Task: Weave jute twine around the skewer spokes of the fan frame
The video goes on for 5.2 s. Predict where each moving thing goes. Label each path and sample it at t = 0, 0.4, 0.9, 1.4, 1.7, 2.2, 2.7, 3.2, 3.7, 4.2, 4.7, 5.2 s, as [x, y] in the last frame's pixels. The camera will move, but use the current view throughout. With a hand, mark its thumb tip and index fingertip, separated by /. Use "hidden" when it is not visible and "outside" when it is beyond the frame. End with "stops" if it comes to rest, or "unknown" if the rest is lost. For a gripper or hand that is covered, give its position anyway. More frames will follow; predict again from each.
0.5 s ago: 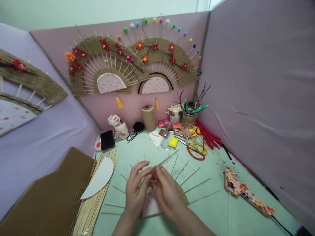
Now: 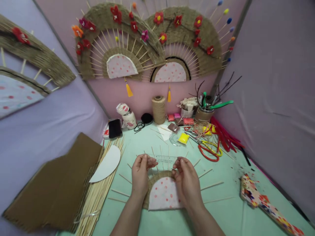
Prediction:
clear plastic ruler: [164, 161] [166, 156] [167, 155] [164, 156] [161, 158] [165, 163] [161, 162] [164, 162] [180, 171] [186, 175] [186, 175] [190, 176]
left hand: [146, 154]/[148, 158] [144, 154]/[142, 156] [143, 153]/[145, 151] [143, 154]/[143, 155] [141, 155]/[140, 165] [142, 156]/[134, 150] [133, 154]/[137, 164] [145, 158]/[144, 155] [158, 163]/[161, 160] [174, 180]/[179, 164] [179, 186]/[184, 166] [175, 180]/[176, 164]
right hand: [181, 159]/[180, 159] [179, 159]/[179, 160] [177, 161]/[179, 160] [175, 162]/[176, 162] [172, 164]/[173, 164] [173, 165]/[175, 163] [171, 166]/[172, 165] [174, 166]/[175, 164] [191, 163]/[195, 163] [183, 168]/[181, 168] [185, 169]/[183, 169] [194, 168]/[193, 169]

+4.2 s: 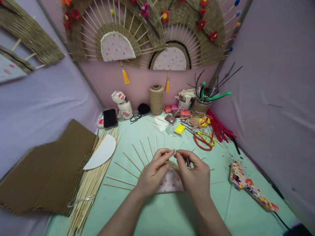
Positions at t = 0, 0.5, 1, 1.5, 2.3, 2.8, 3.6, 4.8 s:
clear plastic ruler: [181, 161] [181, 161] [184, 161] [184, 165] [152, 148] [149, 147] [151, 146] [160, 148]
left hand: [169, 165]/[174, 151] [173, 171]/[179, 153] [170, 165]/[172, 151] [161, 157]/[163, 165] [158, 151]/[158, 150] [152, 147]/[151, 148] [152, 148]/[152, 146] [154, 151]/[154, 142]
right hand: [178, 155]/[176, 154] [180, 155]/[178, 156] [189, 154]/[187, 155] [210, 164]/[203, 174] [170, 158]/[163, 152] [178, 149]/[175, 147] [174, 149]/[171, 148] [162, 156]/[167, 151]

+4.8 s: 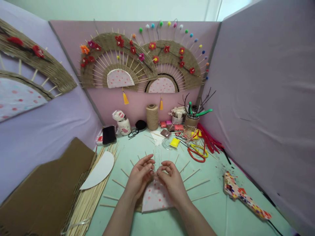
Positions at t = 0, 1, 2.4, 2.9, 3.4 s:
clear plastic ruler: [157, 161] [162, 153] [162, 152] stops
left hand: [152, 164]/[152, 155] [158, 168]/[158, 165] [163, 174]/[161, 167] [164, 178]/[161, 167] [165, 179]/[162, 175]
right hand: [159, 168]/[164, 164] [162, 166]/[167, 160] [163, 165]/[167, 159] stops

